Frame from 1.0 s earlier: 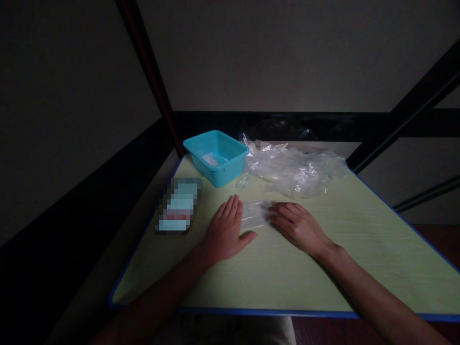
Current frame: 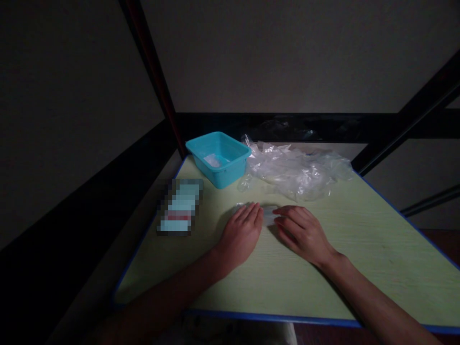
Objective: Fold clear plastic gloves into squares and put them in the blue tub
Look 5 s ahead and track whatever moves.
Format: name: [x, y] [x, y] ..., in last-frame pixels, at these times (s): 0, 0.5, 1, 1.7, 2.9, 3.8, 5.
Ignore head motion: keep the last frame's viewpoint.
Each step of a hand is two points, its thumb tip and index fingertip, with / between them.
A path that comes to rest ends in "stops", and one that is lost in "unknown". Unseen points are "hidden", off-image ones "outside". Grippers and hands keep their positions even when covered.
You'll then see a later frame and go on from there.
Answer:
clear plastic glove: [267, 215] [262, 193] [255, 218] [258, 218] [260, 225] [262, 226] [260, 221]
left hand: [257, 224]/[262, 210] [259, 196]/[264, 209] [251, 205]/[264, 208] [254, 216]/[259, 210] [257, 218]/[262, 212] [257, 222]/[256, 193] [258, 219]/[247, 186]
right hand: [277, 225]/[272, 226] [296, 189]/[274, 195] [262, 213]/[258, 208] [263, 216]/[259, 208] [264, 217]/[267, 212] [270, 212]/[267, 204] [259, 219]/[260, 215]

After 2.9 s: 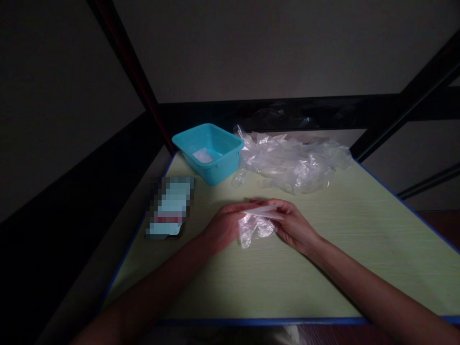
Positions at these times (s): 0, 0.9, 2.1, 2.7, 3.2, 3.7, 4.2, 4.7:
clear plastic glove: [256, 224] [258, 225] [255, 220] [257, 220] [261, 215] stops
left hand: [252, 217]/[257, 210] [252, 222]/[251, 188] [253, 218]/[241, 181] [252, 218]/[243, 182] [246, 210]/[251, 189] [247, 205]/[252, 199] [246, 211]/[252, 203] [244, 205]/[251, 205]

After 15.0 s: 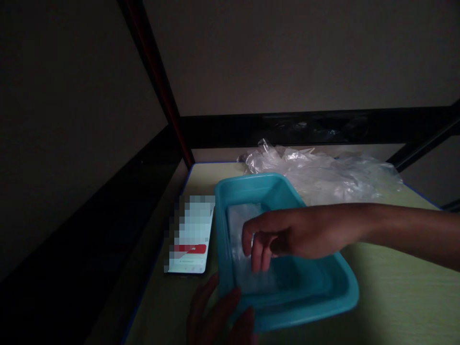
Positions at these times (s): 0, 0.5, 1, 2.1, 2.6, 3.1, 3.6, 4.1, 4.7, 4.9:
clear plastic glove: [253, 266] [261, 262] [261, 262] hidden hidden hidden hidden hidden hidden hidden
blue plastic tub: hidden hidden [267, 196] [229, 168] stops
clear plastic glove: hidden hidden hidden [318, 181] [292, 233] [306, 282] [312, 293] [317, 301] [326, 280] [313, 278]
right hand: [273, 253]/[256, 268] [377, 234]/[354, 238] [393, 229]/[368, 228] [330, 150]/[320, 161] [330, 293]/[328, 298] [346, 334]/[312, 302] [318, 245]/[306, 238] [316, 251]/[307, 214] [375, 244]/[307, 226] [345, 243]/[311, 232]

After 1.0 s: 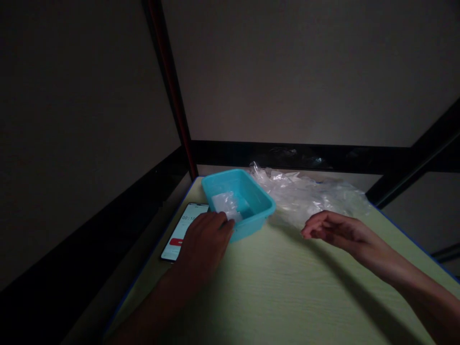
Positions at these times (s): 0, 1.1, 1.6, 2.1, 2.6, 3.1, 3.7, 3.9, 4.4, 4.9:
blue plastic tub: [238, 201] [219, 181] stops
clear plastic glove: hidden [284, 197] [258, 233] [263, 271] [271, 286] [269, 286] [277, 270] [269, 269] [269, 260] [292, 194]
left hand: [228, 225]/[233, 225] [260, 235]/[264, 232] [246, 229]/[260, 223] [240, 229]/[254, 226] [259, 251]/[254, 219] [260, 260]/[268, 244] [253, 238]/[248, 210] [252, 239]/[249, 210] [245, 227]/[240, 210] [233, 187]/[230, 163]
right hand: [313, 229]/[307, 231] [289, 175]/[287, 182] [276, 276]/[280, 287] [279, 303]/[265, 286] [282, 248]/[273, 242] [277, 251]/[276, 222] [304, 240]/[271, 230] [290, 241]/[274, 234] [291, 233]/[288, 238] [341, 206]/[329, 214]

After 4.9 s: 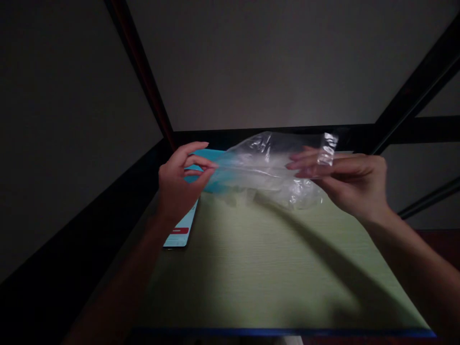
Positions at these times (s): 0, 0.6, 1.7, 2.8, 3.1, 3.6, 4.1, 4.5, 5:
clear plastic glove: [266, 170] [256, 230] [264, 244] [255, 252] [255, 253] [261, 256] [266, 247] [262, 248] [261, 253]
left hand: [215, 170]/[210, 148] [227, 251]/[243, 245] [269, 249]/[265, 224] [251, 243]/[250, 219] [239, 235]/[238, 213] [239, 236]/[235, 213] [241, 265]/[238, 235] [240, 270]/[238, 238] [242, 277]/[237, 243]
right hand: [302, 174]/[296, 182] [286, 220]/[285, 233] [283, 262]/[269, 253] [265, 261]/[264, 228] [272, 263]/[272, 228] [290, 261]/[286, 227] [246, 275]/[245, 235] [252, 313]/[257, 254] [289, 328]/[286, 262]

